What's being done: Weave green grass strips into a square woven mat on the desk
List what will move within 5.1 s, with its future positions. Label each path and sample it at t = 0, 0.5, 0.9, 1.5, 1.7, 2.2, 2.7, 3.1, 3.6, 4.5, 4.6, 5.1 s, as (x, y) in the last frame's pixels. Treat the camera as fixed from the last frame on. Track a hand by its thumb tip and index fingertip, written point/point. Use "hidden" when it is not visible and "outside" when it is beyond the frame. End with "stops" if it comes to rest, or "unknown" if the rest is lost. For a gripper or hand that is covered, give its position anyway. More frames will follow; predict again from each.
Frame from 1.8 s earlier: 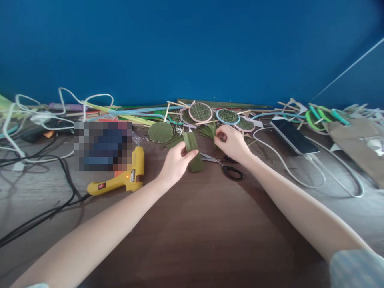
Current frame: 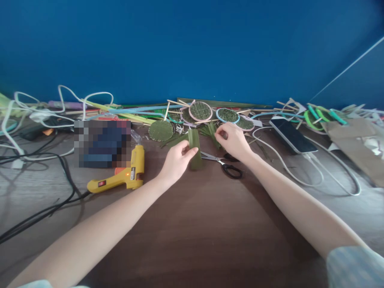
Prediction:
right hand: (218, 135)/(219, 137) (214, 135)/(211, 138) (201, 149)/(204, 151) (209, 145)/(210, 146) (220, 135)/(221, 136) (205, 144)/(205, 148) (202, 152)/(204, 154) (206, 149)/(208, 151) (221, 133)/(222, 135) (204, 153)/(206, 156) (205, 151)/(207, 154) (219, 139)/(220, 141)

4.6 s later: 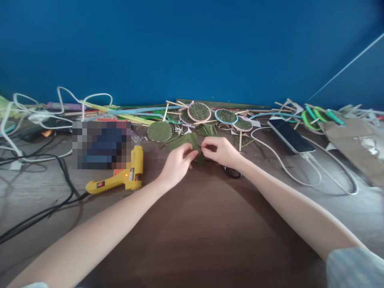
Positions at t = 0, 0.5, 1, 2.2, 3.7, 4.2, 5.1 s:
right hand: (204, 151)/(205, 154) (218, 139)/(219, 141) (201, 148)/(203, 153) (218, 137)/(219, 139) (217, 139)/(220, 141) (199, 154)/(201, 157) (217, 138)/(218, 141)

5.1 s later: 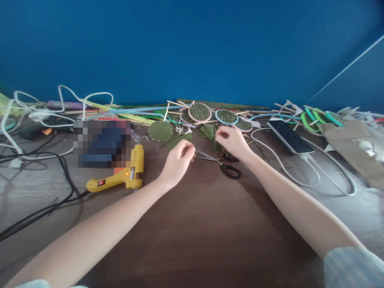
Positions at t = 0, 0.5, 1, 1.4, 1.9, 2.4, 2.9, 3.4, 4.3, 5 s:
green leaf piece: (181, 138) (181, 138) (181, 138) (181, 138) (184, 140) (190, 136) (209, 169) stops
short wooden stick: (187, 125) (187, 125) (187, 125) (187, 125) hidden hidden hidden hidden (175, 124) (203, 122)
left hand: (194, 149)/(193, 154) (193, 149)/(191, 153) (184, 152)/(187, 148) (185, 156)/(187, 151) (190, 158)/(192, 149) (184, 147)/(182, 136) (200, 167)/(207, 167) stops
right hand: (218, 138)/(218, 141) (200, 150)/(203, 154) (215, 139)/(218, 140) (208, 142)/(205, 142) (195, 139)/(186, 135) (196, 139)/(191, 140) (181, 137)/(175, 139) (171, 139)/(169, 139) (166, 128)/(169, 129) (212, 123)/(213, 127)

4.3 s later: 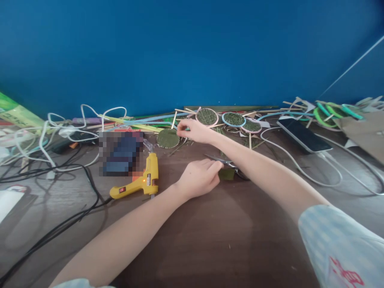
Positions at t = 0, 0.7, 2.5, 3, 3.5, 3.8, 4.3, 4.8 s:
green leaf piece: (224, 173) (225, 172) (179, 137) (185, 140) (197, 147) stops
short wooden stick: (185, 130) (212, 126) hidden hidden hidden hidden hidden hidden
left hand: (213, 171)/(219, 171) (213, 169)/(219, 169) (177, 140)/(183, 139) (180, 139)/(182, 144) (194, 143)/(192, 143) stops
right hand: (177, 135)/(179, 136) (221, 126)/(222, 130) (218, 135)/(215, 135) (202, 134)/(195, 132) (200, 146)/(204, 150) (201, 146)/(202, 150) (206, 144)/(202, 147) (219, 139)/(219, 138)

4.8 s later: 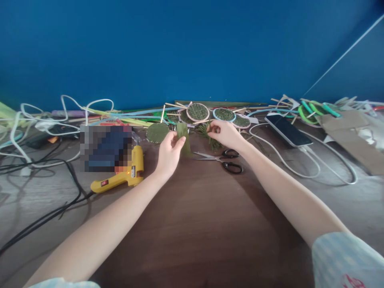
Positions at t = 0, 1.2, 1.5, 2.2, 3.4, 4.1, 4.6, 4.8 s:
green leaf piece: (184, 140) (188, 142) (186, 144) (190, 146) (184, 138) (190, 141) stops
left hand: (185, 138)/(182, 140) (191, 144)/(189, 138) (188, 142)/(185, 137) (192, 145)/(188, 142) (184, 140)/(183, 140) (190, 142)/(188, 144) stops
right hand: (209, 135)/(209, 133) (198, 140)/(197, 143) (209, 134)/(210, 136) (194, 144)/(197, 147) (208, 127)/(209, 129) (195, 141)/(194, 145) stops

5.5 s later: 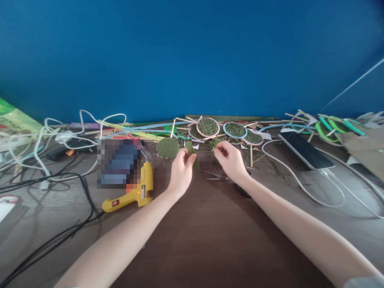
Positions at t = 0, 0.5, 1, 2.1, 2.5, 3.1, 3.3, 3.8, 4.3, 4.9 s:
green leaf piece: (193, 156) (195, 155) (200, 154) (203, 156) (201, 157) (202, 158) (200, 158) stops
left hand: (194, 155)/(192, 160) (194, 156)/(196, 160) (200, 160)/(198, 165) (203, 159)/(198, 167) (203, 157)/(197, 164) stops
right hand: (216, 151)/(216, 153) (220, 151)/(222, 148) (205, 161)/(207, 166) (208, 161)/(208, 166) (226, 147)/(224, 151) (231, 149)/(228, 150) (232, 146)/(228, 147) (224, 148)/(226, 148) (233, 147)/(236, 153) (232, 151)/(236, 153)

